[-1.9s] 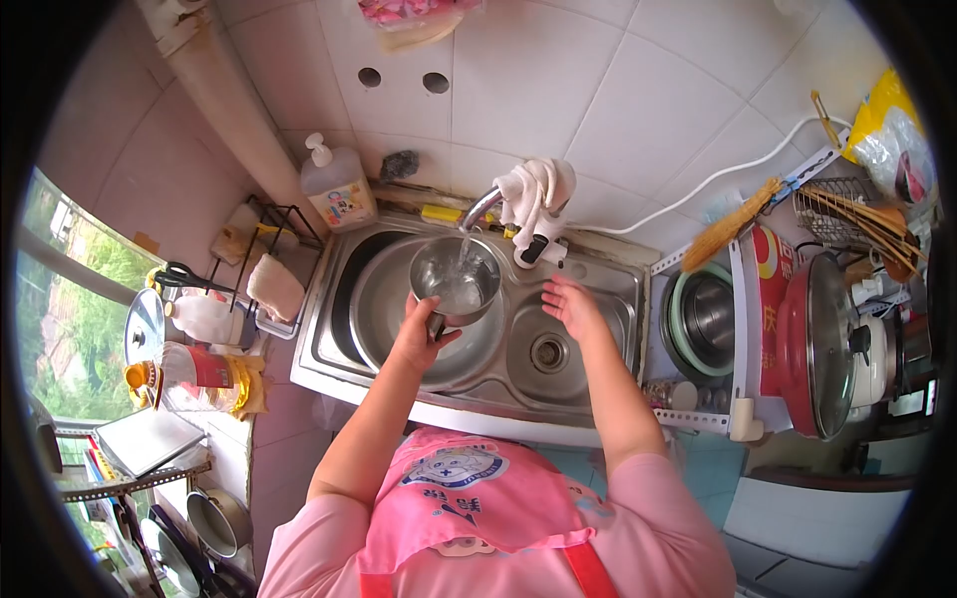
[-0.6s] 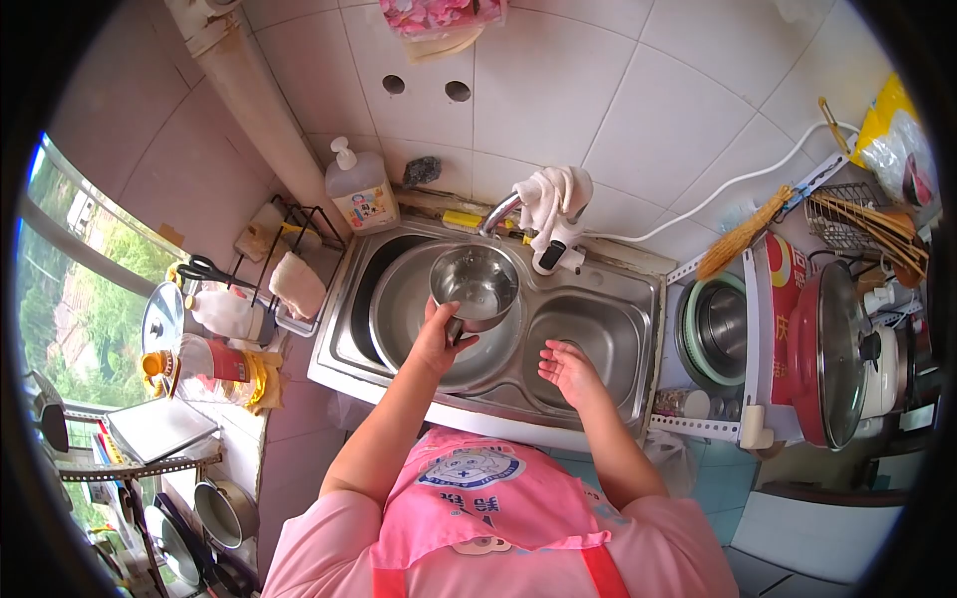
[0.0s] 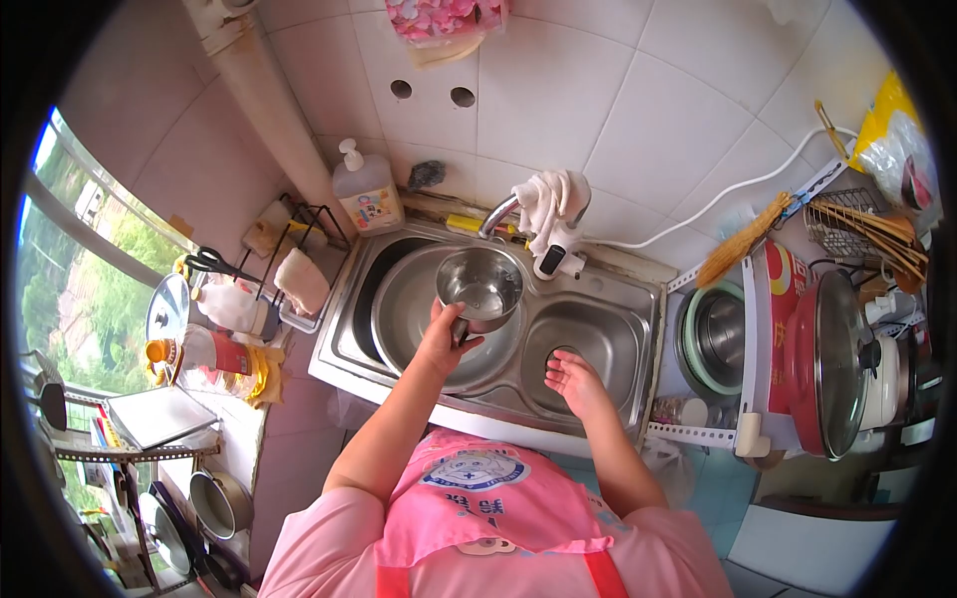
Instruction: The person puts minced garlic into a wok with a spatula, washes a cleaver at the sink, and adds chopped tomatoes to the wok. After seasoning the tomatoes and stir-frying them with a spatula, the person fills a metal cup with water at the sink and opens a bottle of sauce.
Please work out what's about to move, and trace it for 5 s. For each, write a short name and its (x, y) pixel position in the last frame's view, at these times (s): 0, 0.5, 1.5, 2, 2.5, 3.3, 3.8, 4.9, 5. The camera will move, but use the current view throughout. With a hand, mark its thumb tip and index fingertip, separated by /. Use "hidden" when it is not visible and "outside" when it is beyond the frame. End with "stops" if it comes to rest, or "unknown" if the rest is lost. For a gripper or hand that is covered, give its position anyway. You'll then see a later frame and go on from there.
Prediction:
metal cup with handle: (478, 289) (482, 302) outside outside outside outside outside stops
left hand: (459, 305)/(455, 297) (472, 324)/(456, 309) outside outside outside outside outside outside outside
right hand: (563, 363)/(557, 354) (574, 368)/(565, 359) outside outside outside outside outside outside unknown

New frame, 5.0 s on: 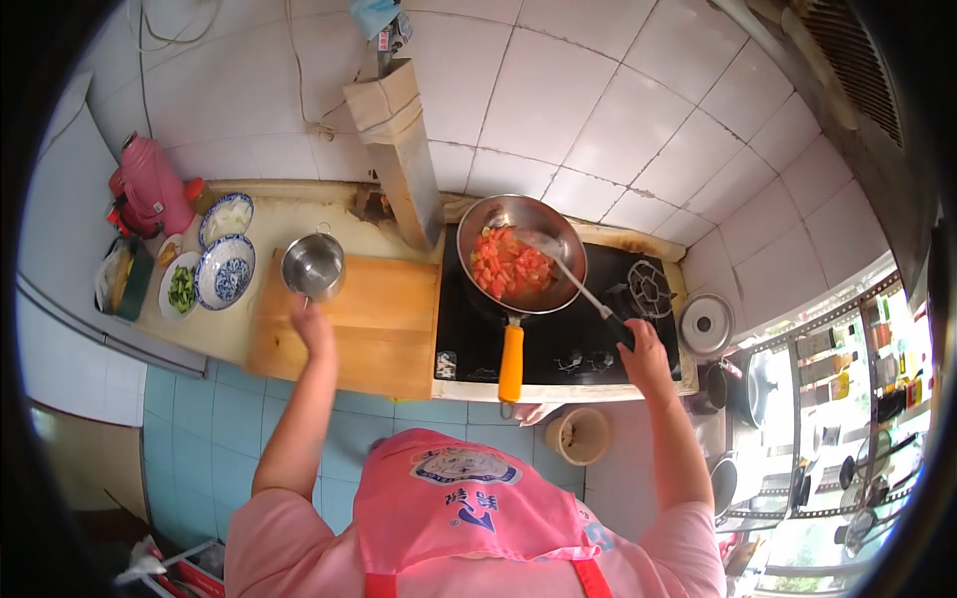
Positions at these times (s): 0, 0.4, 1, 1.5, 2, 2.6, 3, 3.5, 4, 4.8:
metal spatula with dark handle: (580, 286) (605, 260) (571, 273) (589, 286) (591, 281) (593, 271) (566, 274) (608, 306) (606, 260) (620, 291)
left hand: (318, 299)/(316, 296) (510, 352)/(511, 357) (525, 360)/(521, 365) stops
right hand: (623, 343)/(631, 322) (650, 290)/(652, 274) (617, 287)/(614, 286) (664, 303)/(657, 286) (656, 302)/(651, 287) (650, 282)/(647, 286) (620, 296)/(617, 286) (686, 327)/(682, 307) (654, 287)/(655, 267) (692, 297)/(683, 283)

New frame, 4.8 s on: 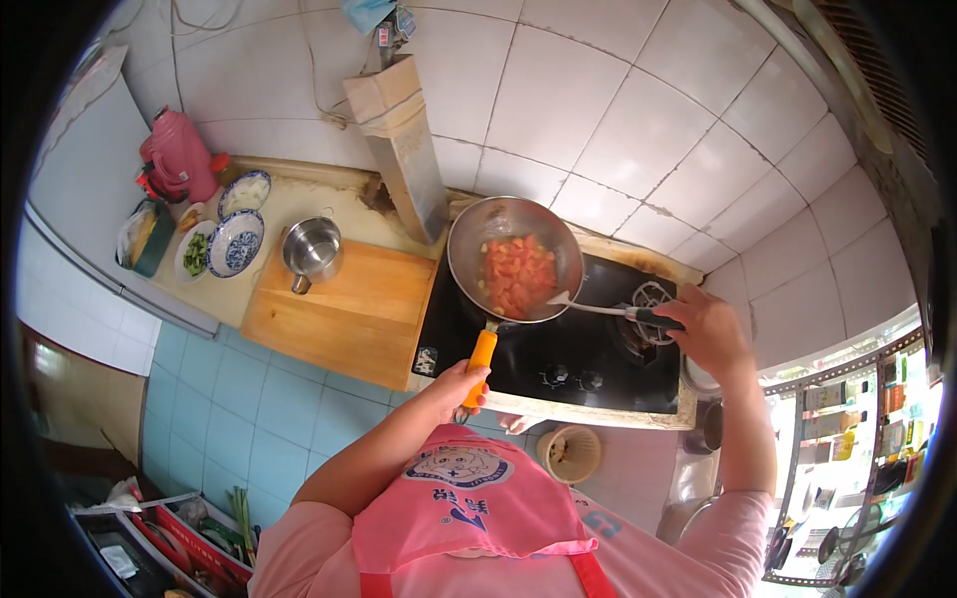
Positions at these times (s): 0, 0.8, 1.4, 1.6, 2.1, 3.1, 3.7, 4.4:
metal spatula with dark handle: (607, 311) (585, 283) (581, 302) (599, 320) (606, 298) (606, 258) (568, 280) (577, 294)
right hand: (673, 329)/(663, 311) (633, 302)/(631, 307) (644, 333)/(637, 312) (674, 338)/(663, 326) (665, 305)/(654, 301) (657, 277)/(661, 267) (621, 310)/(621, 287) (635, 327)/(630, 308)

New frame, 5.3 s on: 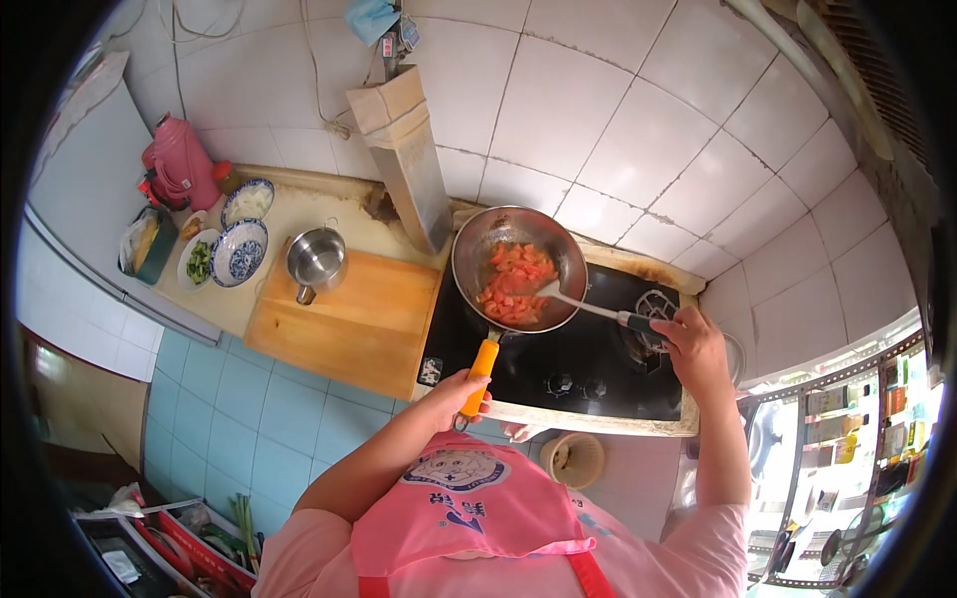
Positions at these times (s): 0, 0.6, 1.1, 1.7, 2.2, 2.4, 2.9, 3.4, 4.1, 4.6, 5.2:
metal spatula with dark handle: (601, 311) (583, 309) (550, 310) (549, 321) stops
brown sauce bottle with black cap: hidden hidden hidden (835, 429) (835, 429) (835, 429) (835, 429) (856, 438) (739, 451) (594, 461) (564, 473)
left hand: (487, 376)/(487, 382) (475, 371)/(480, 378) (448, 365)/(457, 366) (547, 404)/(547, 379) (709, 460)/(707, 444) (719, 458)/(719, 443) (728, 467)/(727, 454) (755, 472)/(756, 459) (729, 492)/(744, 440) (584, 489)/(584, 448) (551, 503)/(549, 459)
right hand: (665, 334)/(656, 325) (637, 348)/(631, 327) (592, 376)/(588, 358) (617, 450)/(642, 422) (750, 480)/(767, 461) (820, 457)/(834, 451) (859, 410)/(856, 417) (867, 428)/(869, 426) (792, 478)/(794, 442) (684, 499)/(702, 461) (653, 497)/(665, 472)

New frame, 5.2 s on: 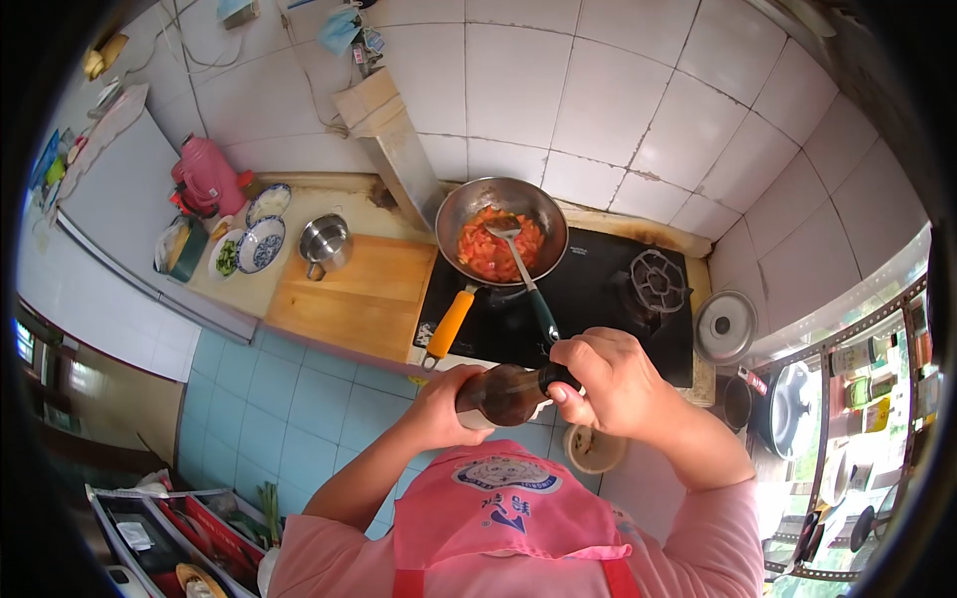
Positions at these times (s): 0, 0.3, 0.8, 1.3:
brown sauce bottle with black cap: (505, 396) (518, 408) (460, 357) (395, 283)
left hand: (492, 428)/(484, 374) (504, 438)/(501, 386) (462, 402)/(442, 349) (382, 310)/(369, 280)
right hand: (551, 388)/(561, 356) (598, 356)/(591, 357) (634, 350)/(619, 356) (624, 425)/(624, 430)

